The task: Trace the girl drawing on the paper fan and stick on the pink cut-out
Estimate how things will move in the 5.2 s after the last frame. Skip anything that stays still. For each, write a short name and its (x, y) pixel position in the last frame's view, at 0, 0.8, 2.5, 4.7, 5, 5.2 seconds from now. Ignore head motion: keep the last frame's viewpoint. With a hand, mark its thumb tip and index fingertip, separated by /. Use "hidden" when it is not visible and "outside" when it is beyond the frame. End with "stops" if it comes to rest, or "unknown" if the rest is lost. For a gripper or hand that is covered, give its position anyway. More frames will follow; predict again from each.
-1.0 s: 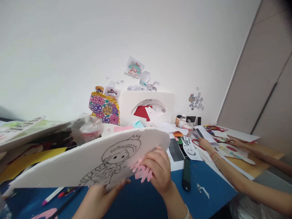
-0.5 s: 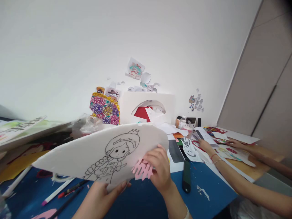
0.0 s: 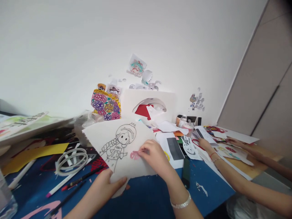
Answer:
white paper fan with girl drawing: (125, 151) (119, 151) hidden hidden hidden (116, 145)
pink paper cut-out: (136, 155) (139, 155) (139, 165) hidden hidden (127, 148)
colorful fan with yellow trim: (106, 105) (106, 105) (106, 105) (90, 87) (112, 71) (148, 88)
left hand: (130, 176)/(127, 176) (124, 171)/(126, 173) unknown
right hand: (138, 152)/(139, 155) (145, 153)/(138, 150) (147, 153)/(141, 154) (87, 80)/(89, 77) (127, 65)/(127, 65) (167, 83)/(167, 81)

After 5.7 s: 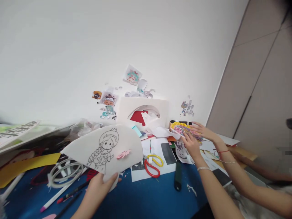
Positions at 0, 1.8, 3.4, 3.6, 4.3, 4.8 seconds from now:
white paper fan with girl drawing: (109, 151) (110, 173) hidden (122, 203) stops
pink paper cut-out: (124, 155) (135, 167) (129, 169) (127, 171) (125, 168) (124, 168)
colorful fan with yellow trim: (183, 130) (231, 127) stops
right hand: (185, 139)/(181, 138) (138, 158)/(136, 158) (128, 168)/(133, 171) (126, 168)/(129, 171) (123, 177)/(124, 169) (123, 168)/(128, 170)

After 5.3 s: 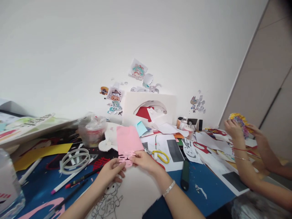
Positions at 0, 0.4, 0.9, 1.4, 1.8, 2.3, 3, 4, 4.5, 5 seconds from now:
pink paper cut-out: (126, 159) (127, 159) (133, 171) (134, 179) (135, 176) (132, 182) stops
left hand: (128, 160)/(124, 164) (125, 157)/(121, 167) (128, 171)/(123, 180) (125, 179)/(122, 187) (117, 179)/(124, 176) (109, 197)/(125, 185) (112, 207)/(127, 193) (117, 197)/(125, 184) (117, 194)/(125, 186) (124, 187)/(126, 187)
right hand: (128, 159)/(132, 162) (129, 160)/(132, 163) (137, 169)/(140, 172) (139, 175)/(141, 178) (140, 173)/(143, 174) (138, 178)/(141, 179) (139, 179)/(140, 180) (137, 177)/(140, 179) (137, 179)/(139, 180) (135, 180)/(139, 183)

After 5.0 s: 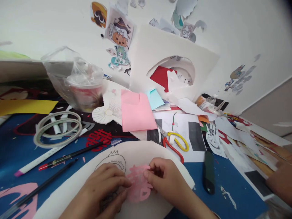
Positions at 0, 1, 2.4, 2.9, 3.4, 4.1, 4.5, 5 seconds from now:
pink paper cut-out: (139, 183) (140, 176) (141, 176) (145, 178) stops
left hand: (127, 189)/(131, 186) (131, 175)/(137, 173) (131, 177)/(138, 174) (121, 171)/(131, 162) (133, 186)/(144, 169) (137, 188)/(147, 166) (137, 188)/(148, 169) (140, 198)/(149, 183)
right hand: (145, 174)/(150, 179) (147, 168)/(151, 174) (149, 167)/(154, 173) (161, 154)/(163, 161) (150, 178)/(144, 170) (164, 174)/(156, 172) (160, 178)/(152, 174) (161, 192)/(150, 186)

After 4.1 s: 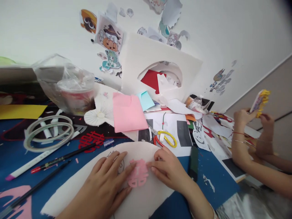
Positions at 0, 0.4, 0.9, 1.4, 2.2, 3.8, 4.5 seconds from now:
left hand: (128, 183)/(137, 162) (129, 182)/(138, 165) (131, 190)/(140, 176) (120, 194)/(132, 181) (127, 213)/(136, 187) outside outside
right hand: (152, 168)/(146, 167) (150, 171)/(142, 169) (150, 183)/(141, 179) (155, 181)/(145, 177) (148, 204)/(140, 191) outside outside

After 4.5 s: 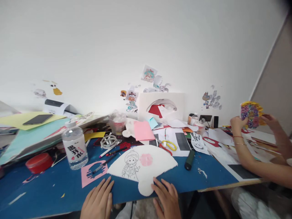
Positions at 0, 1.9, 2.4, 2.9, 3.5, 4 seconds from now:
thin white tape roll: (109, 141) (113, 137) (120, 157) (134, 199) (133, 191) (125, 189)
left hand: (111, 196)/(114, 182) (111, 141)/(113, 139) unknown

